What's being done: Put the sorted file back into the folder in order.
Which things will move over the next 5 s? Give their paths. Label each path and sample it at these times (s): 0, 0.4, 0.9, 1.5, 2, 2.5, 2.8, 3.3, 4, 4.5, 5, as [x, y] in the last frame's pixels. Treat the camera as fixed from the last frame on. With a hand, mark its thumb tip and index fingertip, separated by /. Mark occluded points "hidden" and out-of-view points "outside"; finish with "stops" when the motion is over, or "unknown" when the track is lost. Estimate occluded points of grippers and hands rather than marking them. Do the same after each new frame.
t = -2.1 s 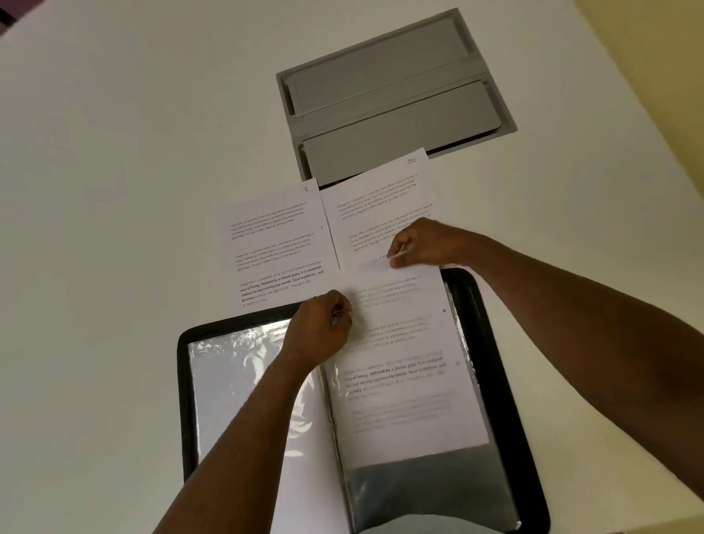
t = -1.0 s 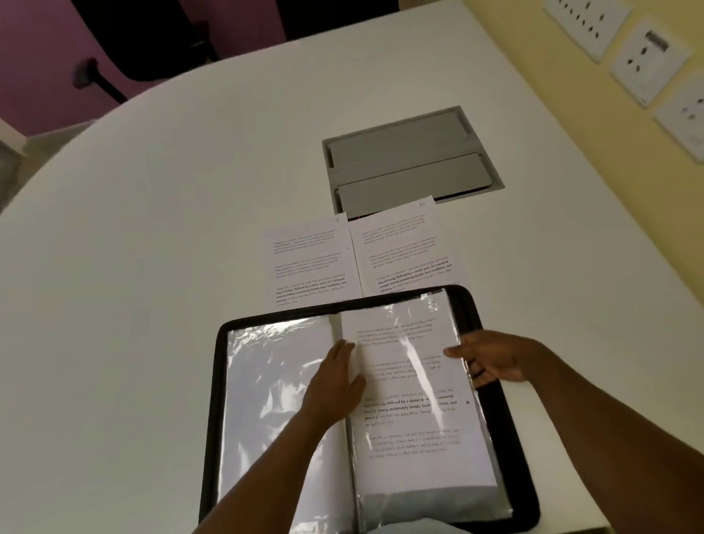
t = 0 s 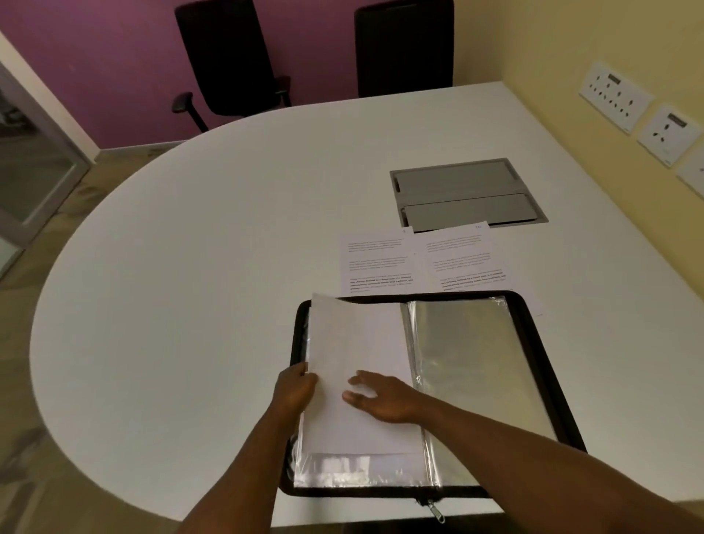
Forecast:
black zip folder with plastic sleeves: [420, 388] [422, 390] [408, 391] stops
printed sheet 8: [361, 377] [361, 391] [363, 366] stops
printed sheet 9: [377, 270] [377, 270] [377, 270] [377, 270] [379, 268] [380, 243] [388, 202] [422, 205] [522, 239] [537, 237] [520, 228]
left hand: [313, 382]/[322, 370] [342, 411]/[332, 383] [375, 343]/[361, 324] [374, 273]/[349, 266] [368, 268]/[340, 274] [348, 234]/[346, 236] [354, 195]/[354, 198] [375, 190]/[382, 191] [428, 338]/[420, 324] [445, 318]/[438, 292] [447, 303]/[446, 302]
right hand: [340, 391]/[349, 380] [379, 419]/[378, 377] [403, 345]/[408, 327] [422, 265]/[430, 259] [413, 259]/[420, 255] [415, 237]/[418, 240] [426, 203]/[428, 203] [483, 190]/[477, 193] [570, 236]/[569, 242] [583, 238]/[582, 241] [560, 229]/[559, 232]

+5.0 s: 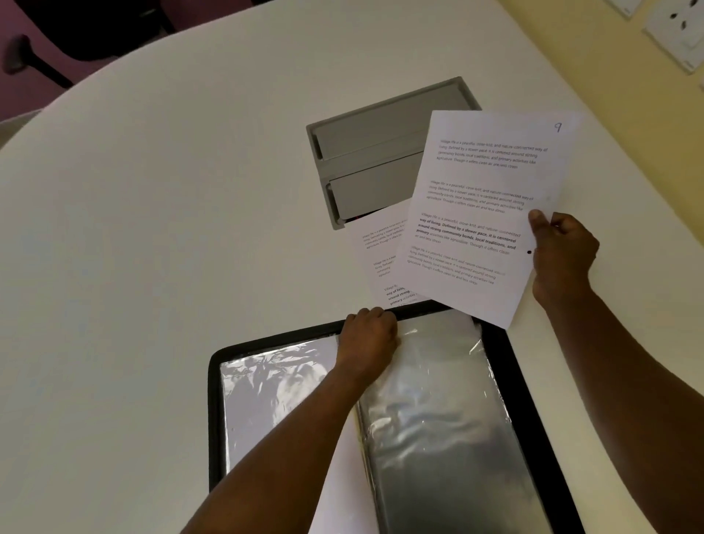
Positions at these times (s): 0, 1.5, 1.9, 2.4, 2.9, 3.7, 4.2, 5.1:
printed sheet 9: [480, 211] [388, 236] [394, 248] [396, 246] [389, 269] [410, 320] [429, 396] [440, 434]
left hand: [393, 332]/[392, 329] [396, 324]/[396, 321] [372, 336]/[377, 329] [364, 334]/[371, 327] [361, 327]/[366, 320] [369, 327]/[372, 328] stops
right hand: [535, 213]/[533, 219] [432, 237]/[429, 234] [440, 242]/[438, 239] [434, 231]/[433, 228] [428, 253]/[421, 246] [421, 263]/[417, 251] [423, 301]/[421, 298] [423, 321]/[448, 322]

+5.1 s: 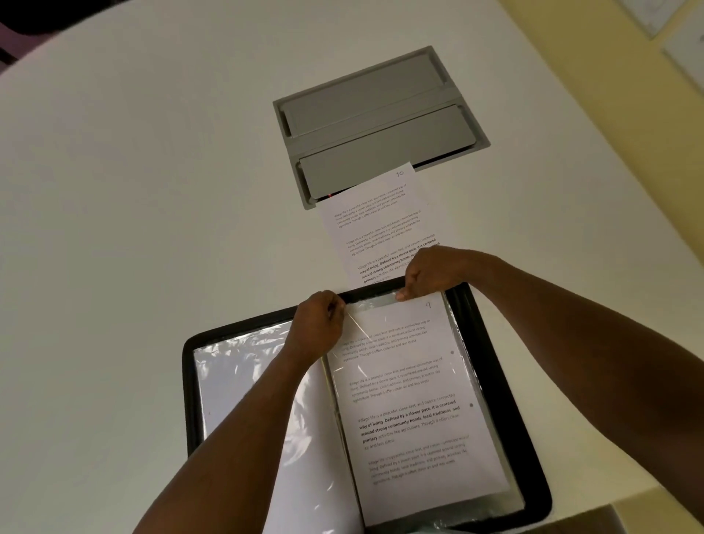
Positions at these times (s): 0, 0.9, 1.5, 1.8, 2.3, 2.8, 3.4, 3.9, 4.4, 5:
black zip folder with plastic sleeves: [343, 416] [348, 433] [347, 444] [350, 423] [348, 407] stops
printed sheet 9: [412, 405] [399, 454] [273, 508] [261, 476] [269, 466] [264, 409] stops
printed sheet 10: [381, 231] [381, 231] [381, 231] [381, 231] [381, 231] [381, 231] [384, 227] [396, 180] [400, 160] [470, 223]
left hand: [340, 303]/[341, 307] [393, 392]/[372, 355] [239, 428]/[253, 405] [209, 436]/[206, 405] [264, 434]/[235, 399] [318, 337]/[290, 312] [370, 249]/[335, 249] [350, 202]/[351, 202] [297, 177]/[309, 175] [364, 336]/[357, 303]
right hand: [395, 296]/[420, 297] [388, 345]/[378, 346] [238, 401]/[239, 396] [267, 458]/[262, 397] [283, 449]/[272, 393] [352, 298]/[363, 283] [418, 234]/[455, 215] [435, 169]/[441, 168] [446, 146]/[450, 140] [519, 224]/[520, 222]

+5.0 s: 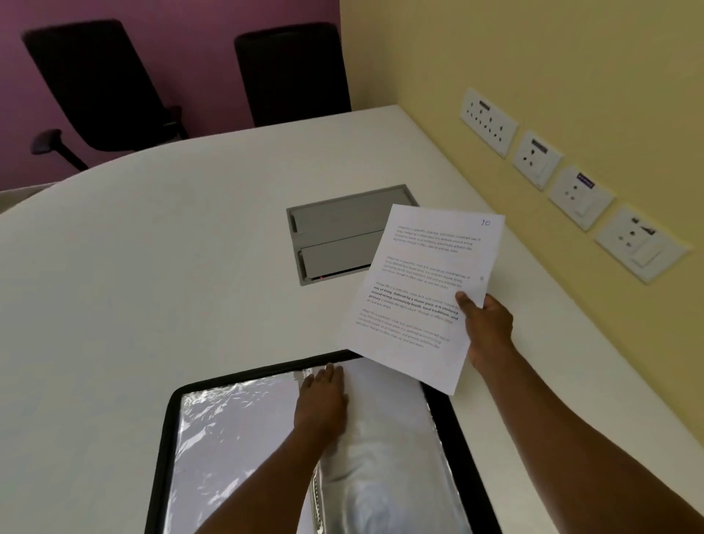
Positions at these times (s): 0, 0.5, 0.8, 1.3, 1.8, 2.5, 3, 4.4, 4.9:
printed sheet 10: [424, 292] [424, 290] [438, 271] [431, 260] [387, 253] [356, 296] [347, 311] [356, 372] [357, 356]
left hand: [340, 392]/[337, 363] [338, 380]/[343, 374] [363, 372]/[353, 368] [363, 358]/[365, 360] [361, 368]/[364, 353] [358, 369]/[355, 353] [321, 367]/[326, 367] [361, 352]/[361, 359] [367, 352]/[365, 358]
right hand: [458, 294]/[458, 293] [459, 292]/[460, 290] [469, 277]/[468, 275] [457, 264]/[457, 264] [406, 267]/[408, 263] [384, 294]/[384, 288] [375, 301]/[372, 298] [380, 338]/[378, 337] [374, 315]/[374, 320]

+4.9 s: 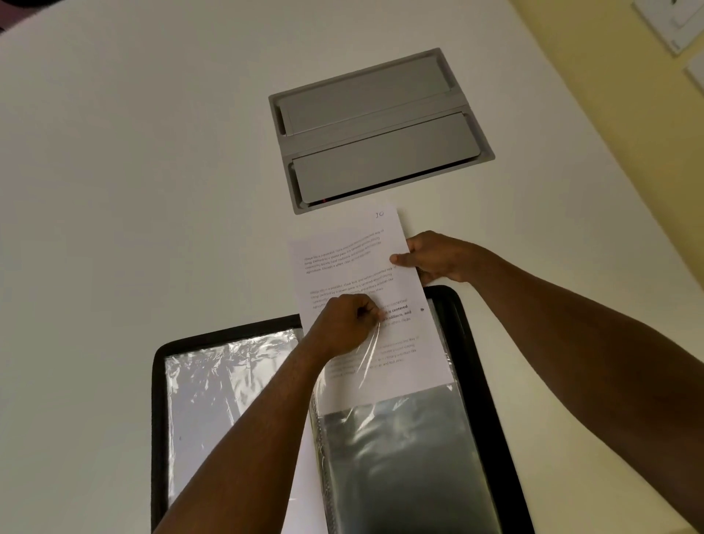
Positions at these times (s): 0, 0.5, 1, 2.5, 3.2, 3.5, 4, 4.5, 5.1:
black zip folder with plastic sleeves: [323, 429] [322, 431] [322, 434] [322, 433] [321, 435] [322, 445] [326, 456] [325, 442] [328, 374]
printed sheet 10: [368, 310] [363, 322] [354, 313] [396, 423] [406, 509] hidden hidden hidden hidden
left hand: [381, 311]/[379, 319] [376, 308]/[374, 316] [393, 313]/[386, 319] [391, 298]/[390, 303] [328, 326]/[337, 326] [316, 339]/[308, 312] [195, 470]/[159, 472] [174, 467]/[171, 477] [237, 431]/[191, 443]
right hand: [391, 259]/[391, 262] [392, 266]/[392, 262] [392, 247]/[392, 248] [398, 299]/[396, 304] [396, 311]/[404, 314] [426, 305]/[434, 287] [457, 377]/[488, 356] [476, 388]/[492, 377] [447, 378]/[470, 358]

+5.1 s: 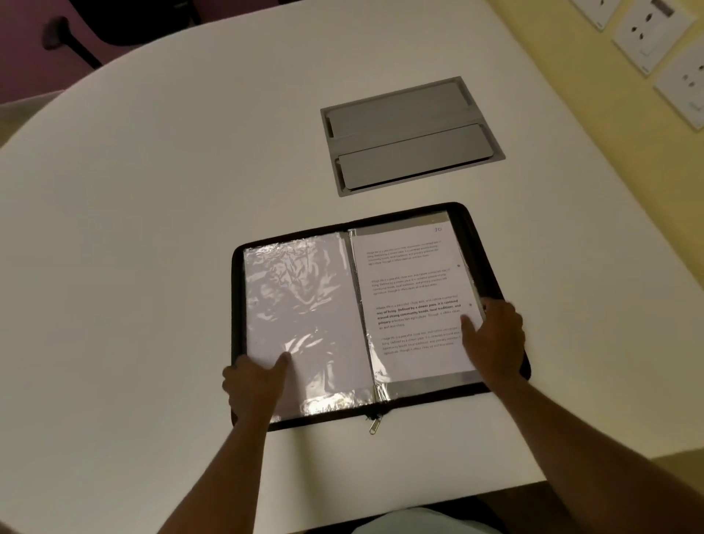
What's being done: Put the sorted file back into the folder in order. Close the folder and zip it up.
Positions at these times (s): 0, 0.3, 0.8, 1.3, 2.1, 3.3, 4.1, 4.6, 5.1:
black zip folder with plastic sleeves: [365, 313] [365, 316] [361, 321] [350, 321] [359, 318] [356, 322] [415, 333] [464, 299] [449, 299]
printed sheet 9: [306, 325] [306, 328] [317, 312] hidden hidden hidden hidden hidden hidden
left hand: [288, 356]/[249, 366] [275, 350]/[257, 359] [271, 319]/[296, 324] [308, 336]/[298, 312] [292, 369]/[268, 337] [252, 355]/[240, 363] [398, 326]/[333, 264] [554, 399]/[511, 324] [420, 349]/[386, 319]
right hand: [464, 319]/[483, 305] [389, 359]/[399, 329] [263, 354]/[289, 316] [412, 304]/[407, 292] [425, 332]/[447, 295] [436, 362]/[470, 330] [380, 272]/[368, 233] [487, 233]/[480, 207] [493, 264]/[497, 253]

